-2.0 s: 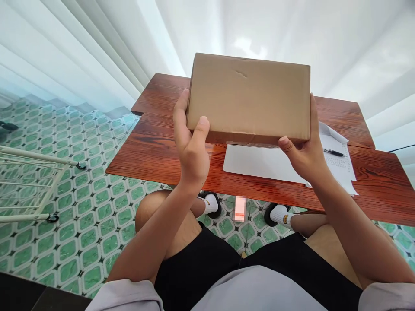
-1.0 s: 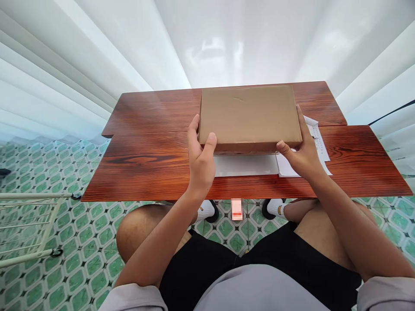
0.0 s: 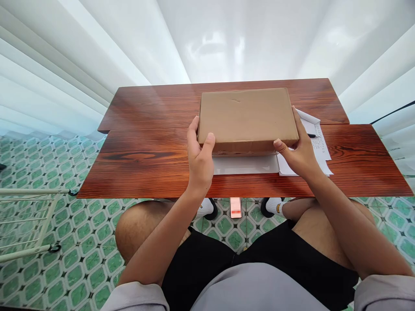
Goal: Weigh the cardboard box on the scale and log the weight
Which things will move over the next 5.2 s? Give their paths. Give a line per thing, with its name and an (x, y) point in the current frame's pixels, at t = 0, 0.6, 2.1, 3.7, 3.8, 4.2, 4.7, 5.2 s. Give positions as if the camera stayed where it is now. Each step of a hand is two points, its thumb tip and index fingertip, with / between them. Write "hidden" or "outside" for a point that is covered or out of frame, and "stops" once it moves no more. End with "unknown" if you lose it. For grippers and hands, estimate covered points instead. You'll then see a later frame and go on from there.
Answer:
smartphone with lit screen: (235, 207) (235, 207) hidden hidden hidden (247, 248) (240, 214) (239, 214)

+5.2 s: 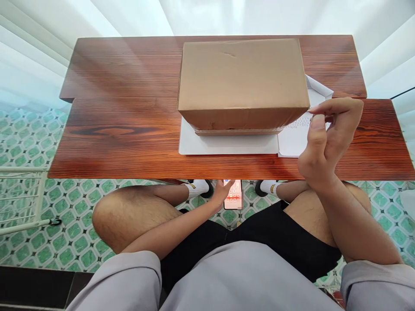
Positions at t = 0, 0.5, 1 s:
smartphone with lit screen: (233, 194) (234, 194) (246, 192)
left hand: (234, 179)/(229, 173) (230, 176)/(230, 173) (247, 203)/(243, 179)

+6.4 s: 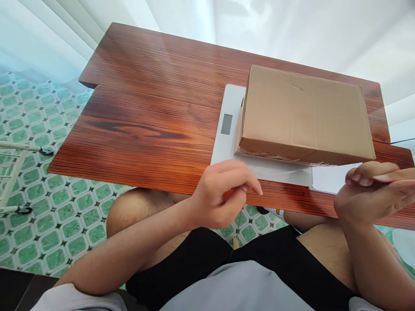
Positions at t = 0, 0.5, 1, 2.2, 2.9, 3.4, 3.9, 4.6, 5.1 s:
left hand: (242, 184)/(258, 200) (226, 144)/(231, 144) (229, 137)/(228, 119) (253, 176)/(241, 131) (267, 213)/(277, 213) (290, 240)/(287, 232) (288, 237)/(285, 232) (285, 240)/(279, 233) (283, 240)/(275, 235)

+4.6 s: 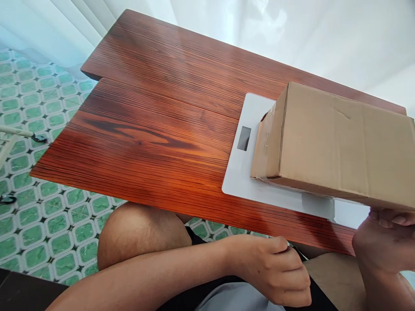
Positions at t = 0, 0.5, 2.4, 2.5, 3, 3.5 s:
left hand: (305, 286)/(296, 274) (302, 285)/(293, 277) (299, 273)/(291, 264) (299, 273)/(291, 264) (298, 266)/(287, 259) (299, 264)/(288, 261)
right hand: outside/(398, 229) outside/(398, 231) outside/(380, 229) outside/(380, 229) outside/(387, 225) outside/(391, 230)

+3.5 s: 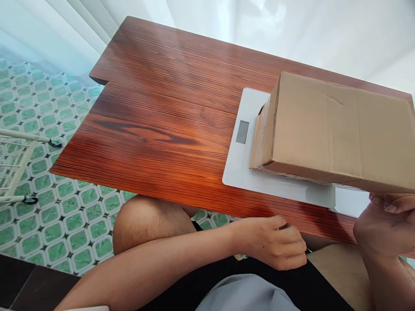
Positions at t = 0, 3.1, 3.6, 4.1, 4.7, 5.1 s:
brown cardboard box: (333, 132) (331, 138) (333, 134) (321, 116) (231, 61) (183, 68)
left hand: (299, 251)/(288, 248) (266, 210)/(264, 151) (262, 211)/(257, 147) (244, 197)/(215, 126) (148, 131)/(66, 58) (119, 127)/(45, 62)

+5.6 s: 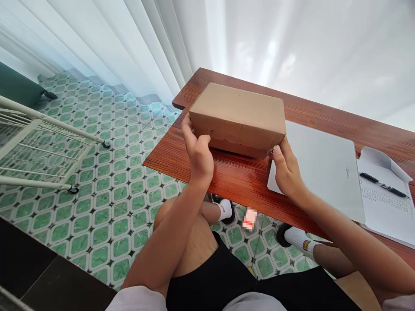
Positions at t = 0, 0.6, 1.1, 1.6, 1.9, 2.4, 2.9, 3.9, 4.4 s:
brown cardboard box: (238, 120) (233, 122) (221, 121) stops
black pen: (383, 185) (383, 185) (383, 185) (383, 185) (383, 185) (375, 181) outside outside outside
left hand: (206, 136)/(195, 112) (199, 122)/(182, 117) (264, 161)/(255, 151) (305, 204)/(322, 214) (383, 260)/(402, 260) (376, 250)/(389, 246) (376, 253)/(384, 244) (373, 250)/(380, 241) (370, 249)/(379, 241)
right hand: (275, 147)/(269, 129) (271, 160)/(275, 132) (347, 175)/(350, 151) outside/(412, 175) (394, 185)/(388, 174) (383, 185)/(377, 183) (411, 192)/outside (387, 191)/(392, 204) (388, 192)/(393, 205)

